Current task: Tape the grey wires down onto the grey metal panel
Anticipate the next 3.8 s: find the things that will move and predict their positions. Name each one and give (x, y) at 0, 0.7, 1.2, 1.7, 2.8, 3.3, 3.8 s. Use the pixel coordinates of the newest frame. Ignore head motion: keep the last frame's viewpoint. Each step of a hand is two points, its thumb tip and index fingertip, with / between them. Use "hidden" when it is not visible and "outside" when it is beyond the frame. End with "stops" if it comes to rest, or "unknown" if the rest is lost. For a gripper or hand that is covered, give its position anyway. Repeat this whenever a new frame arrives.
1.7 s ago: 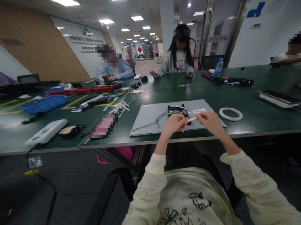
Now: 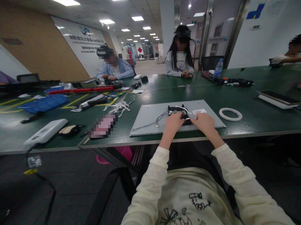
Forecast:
white tape roll: (230, 114) (228, 113) (227, 110) (202, 126) (200, 128) (196, 129) (206, 129)
left hand: (184, 120)/(181, 118) (177, 119)/(177, 119) (183, 115)/(183, 116) (195, 120)/(196, 129) (192, 127)/(191, 122) (186, 125)/(194, 133) (190, 129)/(190, 134)
right hand: (191, 118)/(197, 121) (225, 117)/(229, 115) (229, 109)/(230, 111) (209, 126)/(206, 131) (211, 132)/(206, 137) (207, 132)/(200, 133) (203, 131)/(203, 134)

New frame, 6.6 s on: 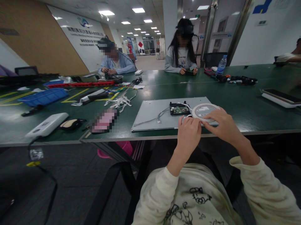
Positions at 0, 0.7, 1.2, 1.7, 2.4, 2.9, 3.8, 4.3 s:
white tape roll: (206, 112) (205, 110) (226, 98) (222, 96) (217, 92) stops
long white tape strip: (194, 119) (195, 121) (161, 114) (164, 120) (170, 120) (171, 119) (173, 122) (169, 123)
left hand: (199, 124)/(201, 126) (200, 121)/(200, 126) (162, 111)/(161, 113) (165, 115)/(162, 109) (171, 114)/(165, 107) (171, 115)/(162, 107) (172, 113)/(181, 118) (167, 113)/(175, 114)
right hand: (204, 123)/(204, 122) (203, 122)/(205, 122) (229, 104)/(228, 104) unknown

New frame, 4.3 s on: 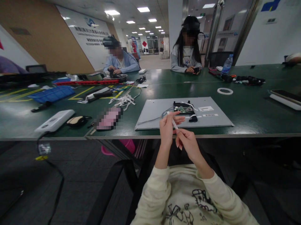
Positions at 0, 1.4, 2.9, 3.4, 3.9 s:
long white tape strip: (174, 122) (176, 124) (172, 118) (169, 122) (167, 117)
left hand: (172, 111)/(180, 112) (173, 111)/(180, 116) (164, 109)/(172, 111) (166, 110)/(166, 105) (163, 110)/(164, 111)
right hand: (176, 130)/(172, 136) (177, 131)/(171, 135) (173, 124)/(169, 133) (167, 127)/(161, 128) (165, 124)/(161, 121)

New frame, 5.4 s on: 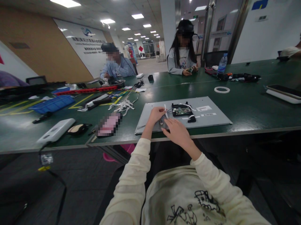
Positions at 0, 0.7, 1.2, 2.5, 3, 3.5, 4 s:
left hand: (166, 112)/(167, 111) (167, 111)/(164, 104) (165, 109)/(164, 105) (167, 108)/(164, 109) (167, 107)/(165, 103) (165, 106)/(164, 105) (167, 110)/(168, 107)

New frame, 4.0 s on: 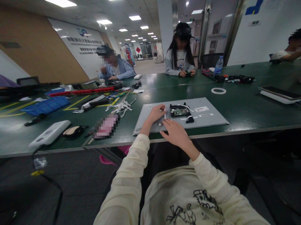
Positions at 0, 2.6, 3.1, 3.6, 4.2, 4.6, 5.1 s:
white tape roll: (218, 91) (215, 90) (210, 86) stops
right hand: (161, 131)/(162, 122) (217, 90)/(215, 90) (204, 89)/(202, 87) (203, 106)/(201, 102) (205, 111)/(204, 107) stops

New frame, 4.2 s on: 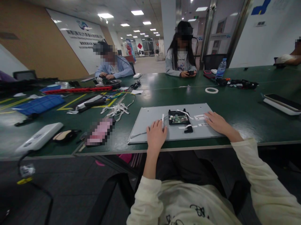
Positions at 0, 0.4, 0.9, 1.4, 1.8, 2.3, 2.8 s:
grey metal panel with circuit board and wires: (176, 122) (176, 122) (176, 122) (176, 122) (176, 122) (183, 121) (219, 116)
long white tape strip: (163, 121) (163, 121) (163, 121) (163, 121) (163, 121) (168, 119) (199, 107)
left hand: (165, 128)/(163, 122) (165, 130)/(164, 124) (159, 129)/(156, 120) (157, 130)/(160, 126) (158, 129)/(160, 125) (154, 128)/(158, 127) (155, 129)/(160, 129)
right hand: (206, 120)/(205, 115) (208, 122)/(206, 117) (209, 122)/(206, 117) (207, 122)/(203, 118) (187, 141)/(182, 124) (187, 140)/(183, 123) (207, 123)/(209, 114)

